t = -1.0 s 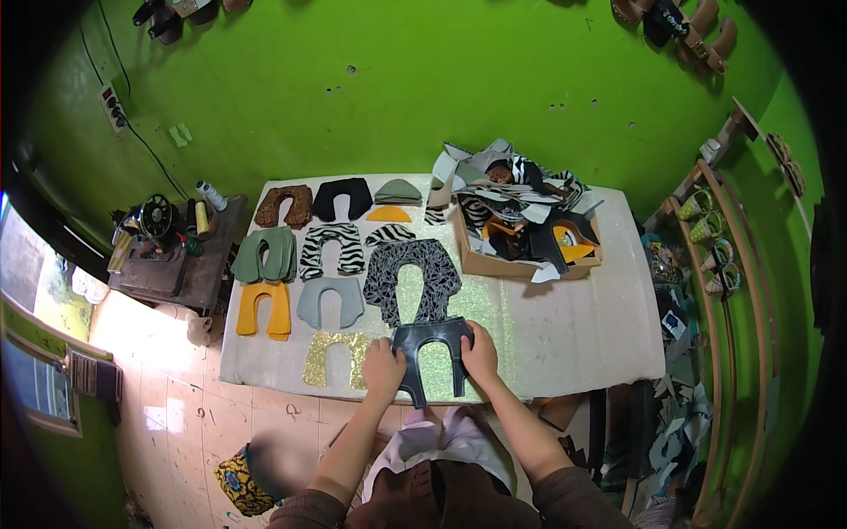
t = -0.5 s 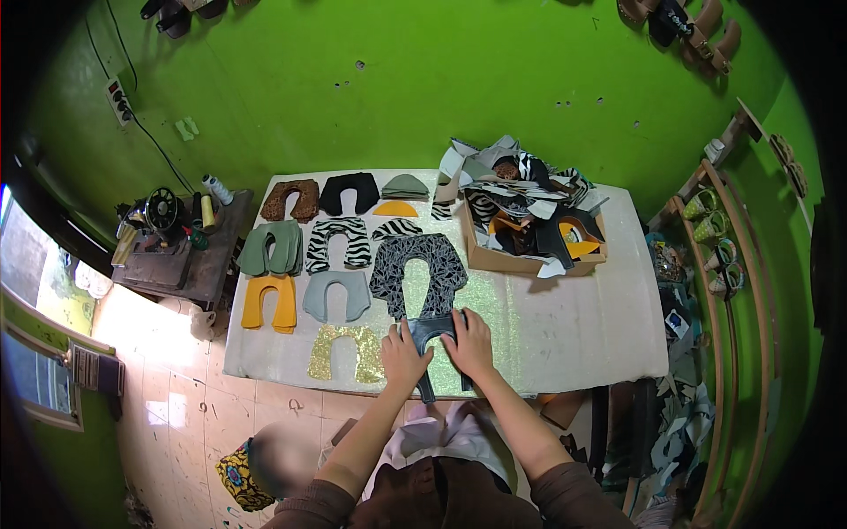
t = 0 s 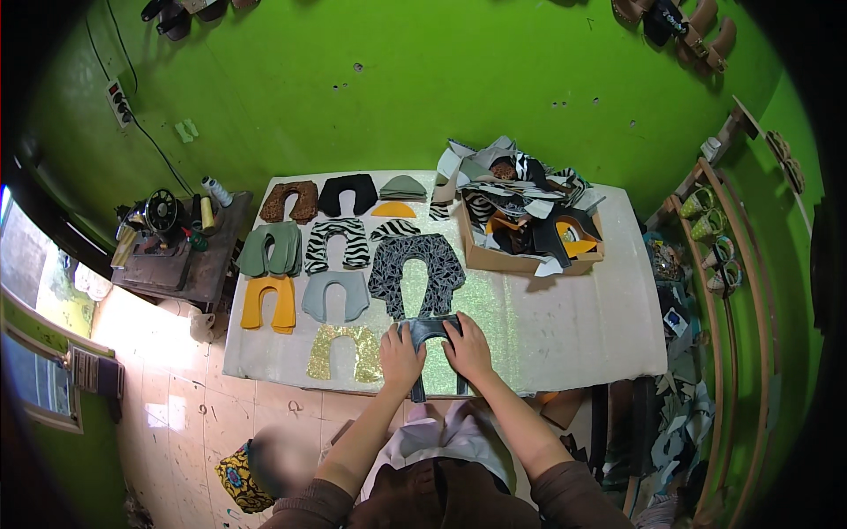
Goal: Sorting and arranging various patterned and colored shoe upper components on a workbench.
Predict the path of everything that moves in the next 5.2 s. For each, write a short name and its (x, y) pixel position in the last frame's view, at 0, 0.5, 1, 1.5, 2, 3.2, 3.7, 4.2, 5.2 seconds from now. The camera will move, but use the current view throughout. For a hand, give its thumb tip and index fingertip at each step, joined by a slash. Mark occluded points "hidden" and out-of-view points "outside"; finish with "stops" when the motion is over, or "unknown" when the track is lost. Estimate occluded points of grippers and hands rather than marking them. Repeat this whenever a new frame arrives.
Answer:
black U-shaped leather shoe upper: (553, 226) (553, 226) (553, 226) (553, 226) (553, 226) (536, 222) (522, 242) (486, 271) (429, 331)
left hand: (422, 346)/(405, 323) (423, 348)/(420, 326) (421, 347)/(420, 325) (432, 353)/(427, 329) (510, 280)/(504, 259) (539, 236)/(537, 232) (507, 245)/(508, 249) (466, 276)/(465, 275) (403, 342)/(394, 339)
right hand: (445, 343)/(448, 322) (445, 341)/(444, 323) (447, 341)/(445, 323) (448, 348)/(449, 327) (555, 255)/(554, 242) (578, 241)/(587, 226) (560, 250)/(555, 243) (526, 278)/(522, 273) (464, 340)/(464, 328)

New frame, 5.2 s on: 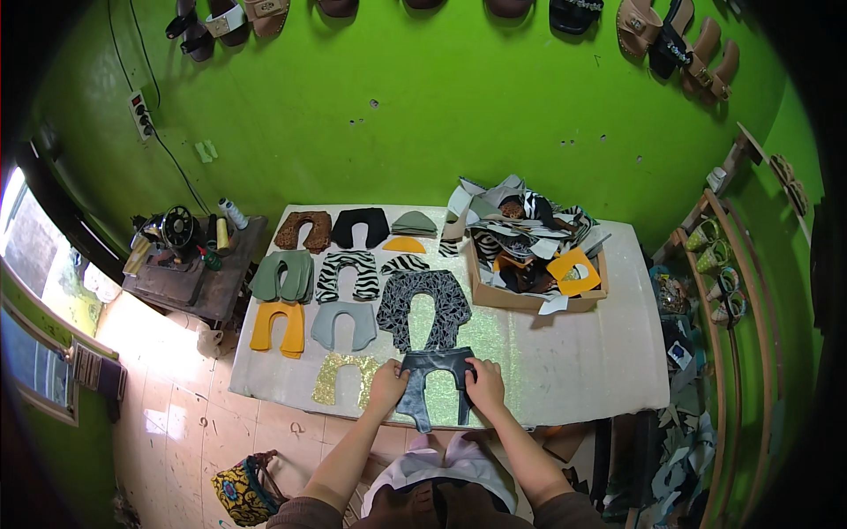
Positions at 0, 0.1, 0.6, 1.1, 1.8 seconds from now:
left hand: (409, 372)/(400, 368) (409, 370)/(400, 367) (418, 374)/(409, 356) (428, 383)/(428, 360) (427, 381)/(428, 361)

